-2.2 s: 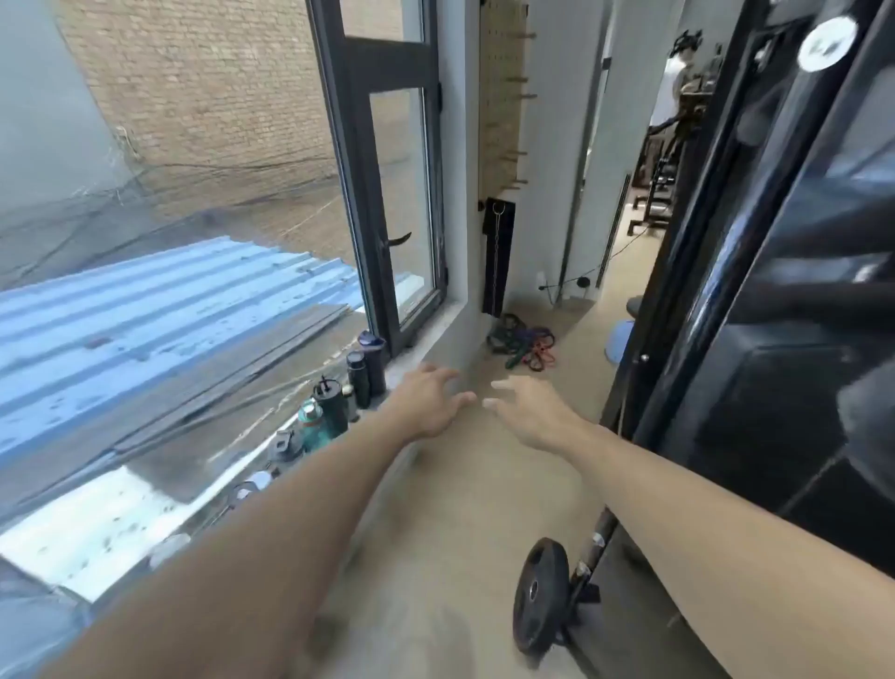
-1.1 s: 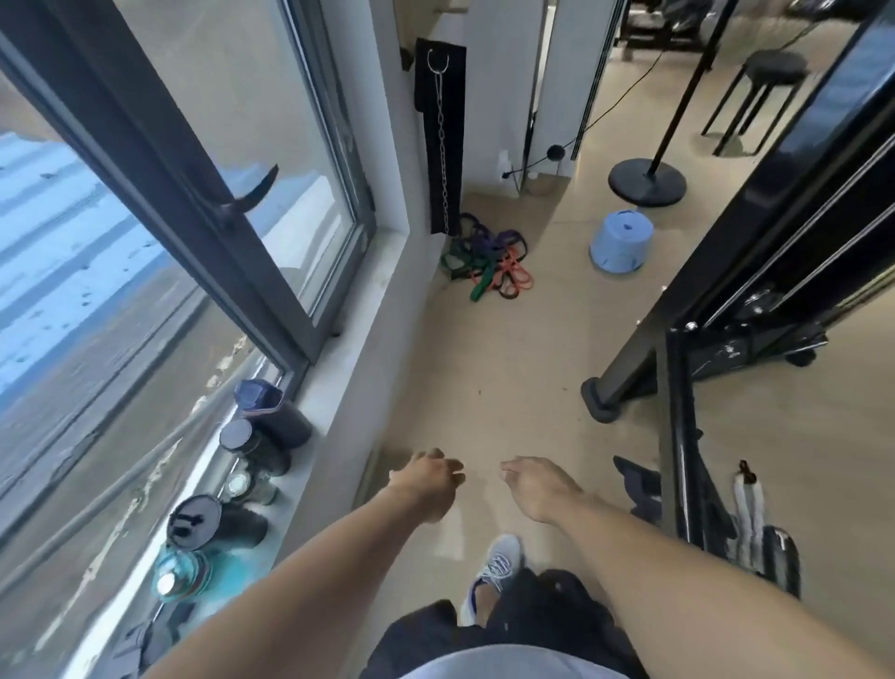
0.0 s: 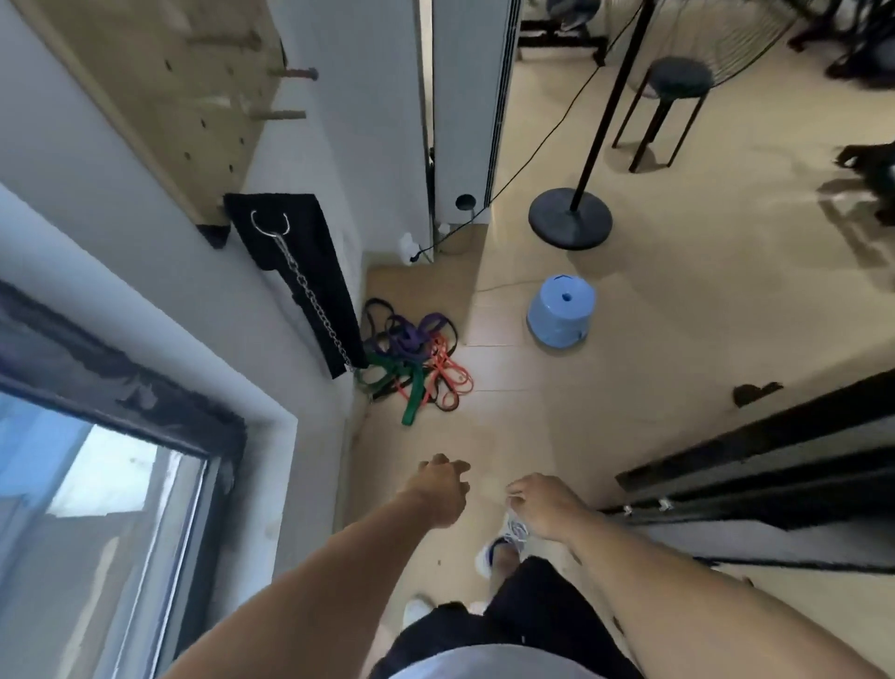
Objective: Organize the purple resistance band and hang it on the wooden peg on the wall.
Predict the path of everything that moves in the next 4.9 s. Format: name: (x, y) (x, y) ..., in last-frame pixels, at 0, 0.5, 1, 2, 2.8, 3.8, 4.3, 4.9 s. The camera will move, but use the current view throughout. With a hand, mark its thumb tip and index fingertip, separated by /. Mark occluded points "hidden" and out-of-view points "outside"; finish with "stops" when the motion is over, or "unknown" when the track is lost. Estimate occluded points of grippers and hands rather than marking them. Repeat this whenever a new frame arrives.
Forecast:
purple resistance band: (407, 335) (407, 335) (407, 335) (407, 335) (407, 335) (407, 335) (407, 335) (425, 319)
thin orange resistance band: (445, 377) (445, 377) (445, 377) (445, 377) (445, 377) (445, 355) (434, 385) (462, 347)
left hand: (464, 479)/(465, 461) (490, 317)/(487, 313) (466, 232)/(464, 238) (458, 206)/(441, 220) (549, 236)/(530, 257) (462, 320)/(452, 330) (453, 336)/(439, 340) (457, 311)/(436, 318)
right hand: (510, 499)/(508, 492) (531, 324)/(528, 325) (510, 214)/(507, 219) (457, 182)/(459, 189) (530, 206)/(515, 219) (445, 317)/(430, 323) (441, 351)/(427, 356) (423, 306)/(416, 305)

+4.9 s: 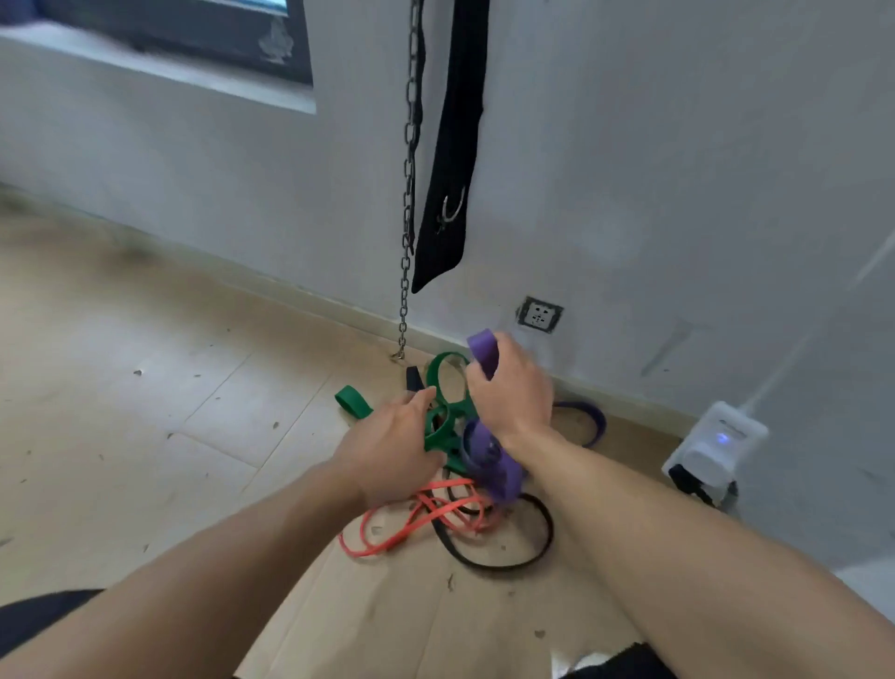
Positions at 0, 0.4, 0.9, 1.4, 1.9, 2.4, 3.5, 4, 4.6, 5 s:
purple resistance band: (489, 427) (475, 330) (438, 354) (410, 380) (348, 324) (462, 399) (406, 293) (391, 429) (400, 383) (376, 388)
left hand: (443, 448)/(435, 377) (563, 369)/(489, 265) (437, 345)/(449, 340) (385, 261)/(401, 286) (244, 242)/(272, 269) (418, 352)/(407, 321) (406, 322)/(375, 271) (428, 365)/(407, 331) (420, 321)/(394, 279) (404, 294)/(377, 251)
right hand: (475, 353)/(484, 343) (480, 237)/(493, 186) (407, 290)/(415, 249) (380, 375)/(400, 304) (425, 379)/(428, 353) (421, 362)/(413, 293) (440, 294)/(424, 232) (414, 336)/(407, 278) (386, 407)/(390, 376) (340, 443)/(352, 411)

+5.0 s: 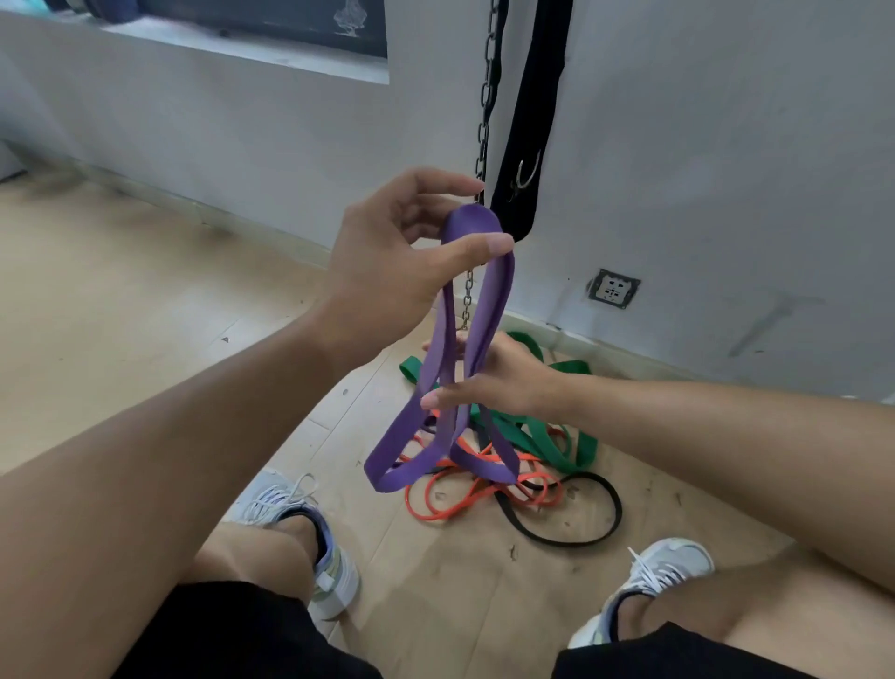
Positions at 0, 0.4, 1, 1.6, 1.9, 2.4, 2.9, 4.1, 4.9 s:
purple resistance band: (454, 350) (433, 358) (500, 408) (453, 375) (443, 370) (454, 368) (440, 370) (447, 358) (423, 370)
left hand: (502, 241)/(473, 198) (360, 153)/(355, 135) (473, 368)/(454, 281) (450, 348)/(466, 280) (450, 341)/(457, 303) (452, 326)/(456, 290) (446, 329)/(450, 286) (443, 325)/(449, 301) (447, 326)/(446, 288)
right hand: (421, 401)/(430, 372) (436, 406)/(446, 390) (467, 377)/(461, 333) (463, 380)/(459, 333) (469, 382)/(458, 339) (473, 369)/(455, 334) (474, 370)/(467, 336) (473, 355)/(453, 321) (457, 359)/(455, 311)

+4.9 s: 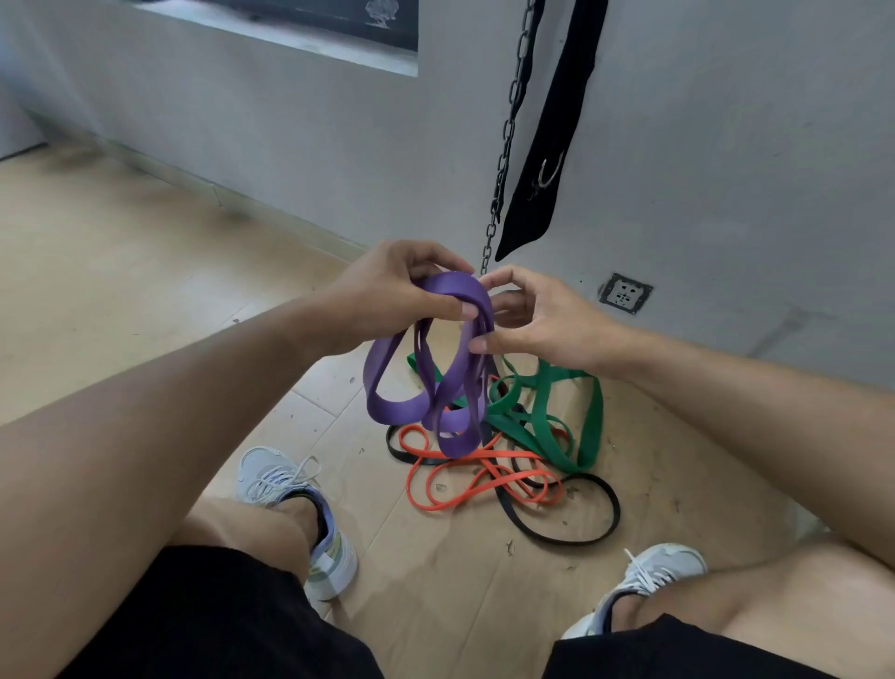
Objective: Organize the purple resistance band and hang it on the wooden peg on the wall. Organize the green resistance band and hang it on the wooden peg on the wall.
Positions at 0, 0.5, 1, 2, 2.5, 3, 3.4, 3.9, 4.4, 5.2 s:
purple resistance band: (441, 357) (467, 351) (518, 302) outside outside outside outside outside outside outside
left hand: (468, 315)/(468, 278) (473, 308)/(473, 268) (508, 248)/(498, 196) outside outside unknown
right hand: (475, 348)/(474, 302) (475, 330)/(468, 300) (533, 253)/(559, 226) outside unknown

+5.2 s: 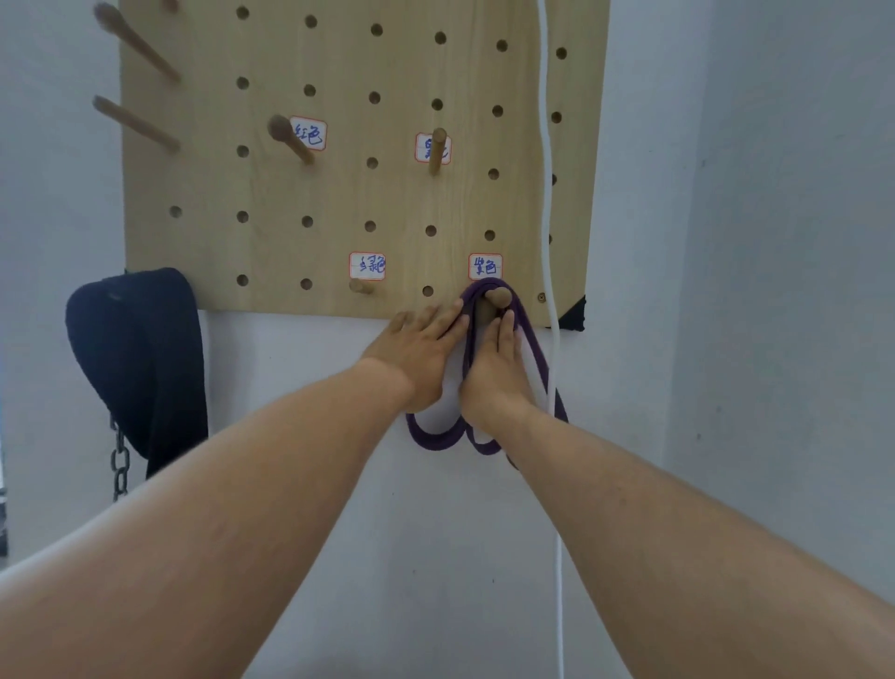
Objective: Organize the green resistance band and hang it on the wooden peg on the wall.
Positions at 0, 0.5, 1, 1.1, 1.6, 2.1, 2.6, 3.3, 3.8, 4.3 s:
purple resistance band: (478, 367) (488, 388) hidden hidden hidden hidden hidden hidden hidden hidden
left hand: (436, 367)/(463, 308) (313, 535)/(334, 440) outside outside outside outside outside outside outside outside
right hand: (467, 383)/(499, 314) (398, 513)/(401, 436) outside outside outside outside outside outside outside outside

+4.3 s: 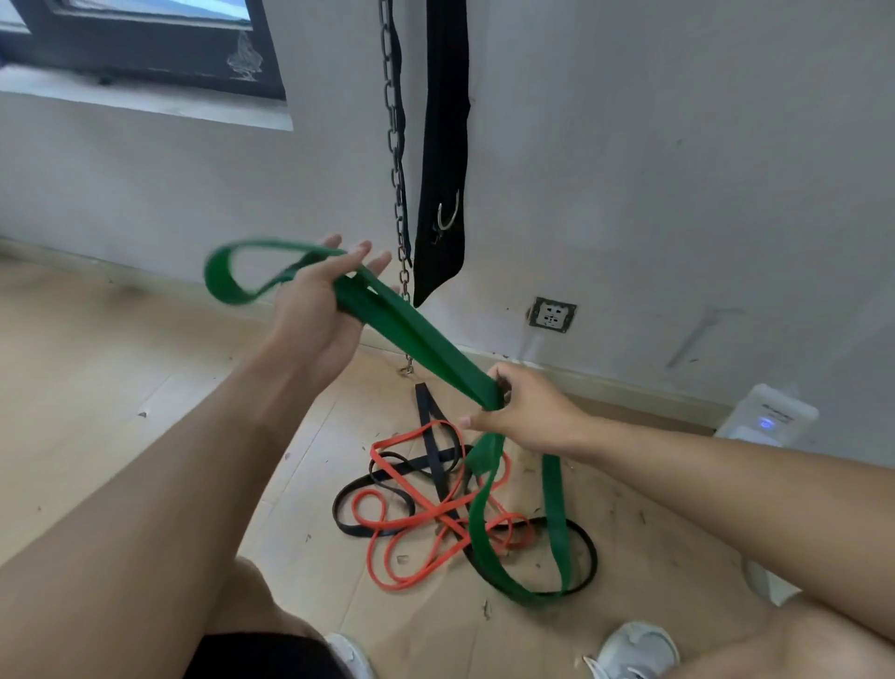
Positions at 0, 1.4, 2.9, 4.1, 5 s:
green resistance band: (447, 371) (478, 376) (466, 378) (448, 390) (483, 418)
left hand: (362, 273)/(356, 257) (438, 252)/(427, 282) (487, 288)/(447, 274) (464, 205)/(442, 186) (511, 364)/(488, 336)
right hand: (455, 421)/(481, 401) (487, 382)/(502, 356) (490, 369)/(485, 335) (414, 457)/(428, 428) (483, 409)/(494, 344)

